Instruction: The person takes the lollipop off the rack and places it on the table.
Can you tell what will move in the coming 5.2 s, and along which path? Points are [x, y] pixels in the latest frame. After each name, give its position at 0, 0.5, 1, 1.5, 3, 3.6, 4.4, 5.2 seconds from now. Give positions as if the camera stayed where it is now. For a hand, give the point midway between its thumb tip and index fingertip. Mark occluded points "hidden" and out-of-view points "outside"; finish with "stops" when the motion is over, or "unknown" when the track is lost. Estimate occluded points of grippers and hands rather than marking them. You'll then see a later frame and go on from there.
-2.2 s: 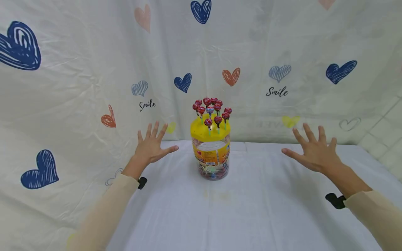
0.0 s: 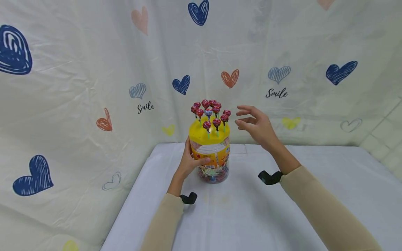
red lollipop with yellow stick: [227, 113] [227, 113] [227, 113] [233, 106] [254, 139] [253, 152] [249, 158] [248, 159]
right hand: [242, 114] [234, 113] [233, 114] [238, 105] [259, 139] [258, 152] [254, 158] [254, 159]

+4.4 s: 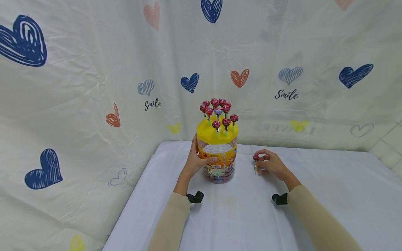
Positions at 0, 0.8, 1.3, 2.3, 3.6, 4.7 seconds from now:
right hand: [261, 159] [260, 161] [260, 162] [259, 125] [239, 120] [244, 113]

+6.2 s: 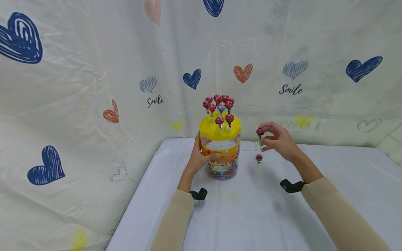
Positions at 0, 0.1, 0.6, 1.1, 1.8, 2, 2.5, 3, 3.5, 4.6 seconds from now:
red lollipop with green stick: [260, 133] [261, 135] [266, 141] [270, 148] [269, 155] [268, 155] [269, 157] [268, 158] [266, 159] [267, 162]
right hand: [264, 135] [265, 136] [270, 142] [274, 150] [273, 156] [273, 157] [273, 159] [273, 160] [272, 160] [267, 141]

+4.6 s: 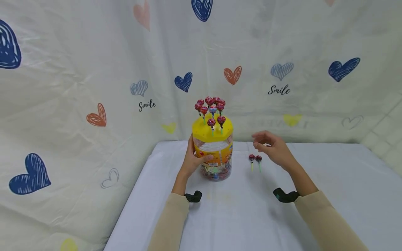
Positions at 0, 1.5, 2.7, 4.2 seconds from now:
red lollipop with green stick: [221, 121] [221, 121] [221, 120] [250, 124]
right hand: [258, 140] [230, 124] [226, 120] [255, 126]

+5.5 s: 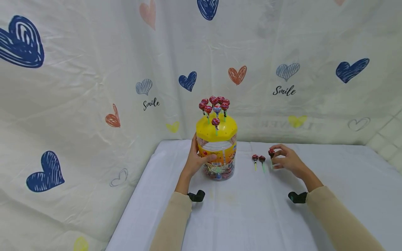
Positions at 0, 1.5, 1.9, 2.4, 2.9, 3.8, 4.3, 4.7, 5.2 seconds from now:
red lollipop with green stick: [215, 123] [215, 123] [215, 123] [215, 123] [215, 123] [226, 113] [240, 113] [251, 119] [264, 131]
right hand: [276, 156] [274, 148] [255, 130] [228, 122] [222, 122] [231, 114] [244, 113] [255, 120] [268, 132]

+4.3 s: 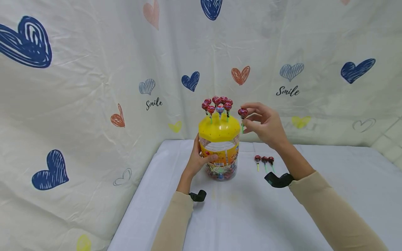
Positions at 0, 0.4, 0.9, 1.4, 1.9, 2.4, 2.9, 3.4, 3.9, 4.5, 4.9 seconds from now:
red lollipop with green stick: [242, 113] [254, 120] [266, 132] [276, 147] [279, 156] [279, 158] [279, 160] [277, 161] [277, 161] hidden hidden
right hand: [247, 114] [258, 120] [271, 132] [280, 147] [284, 157] [284, 159] [285, 160] [282, 156] [260, 126] [234, 107] [232, 104]

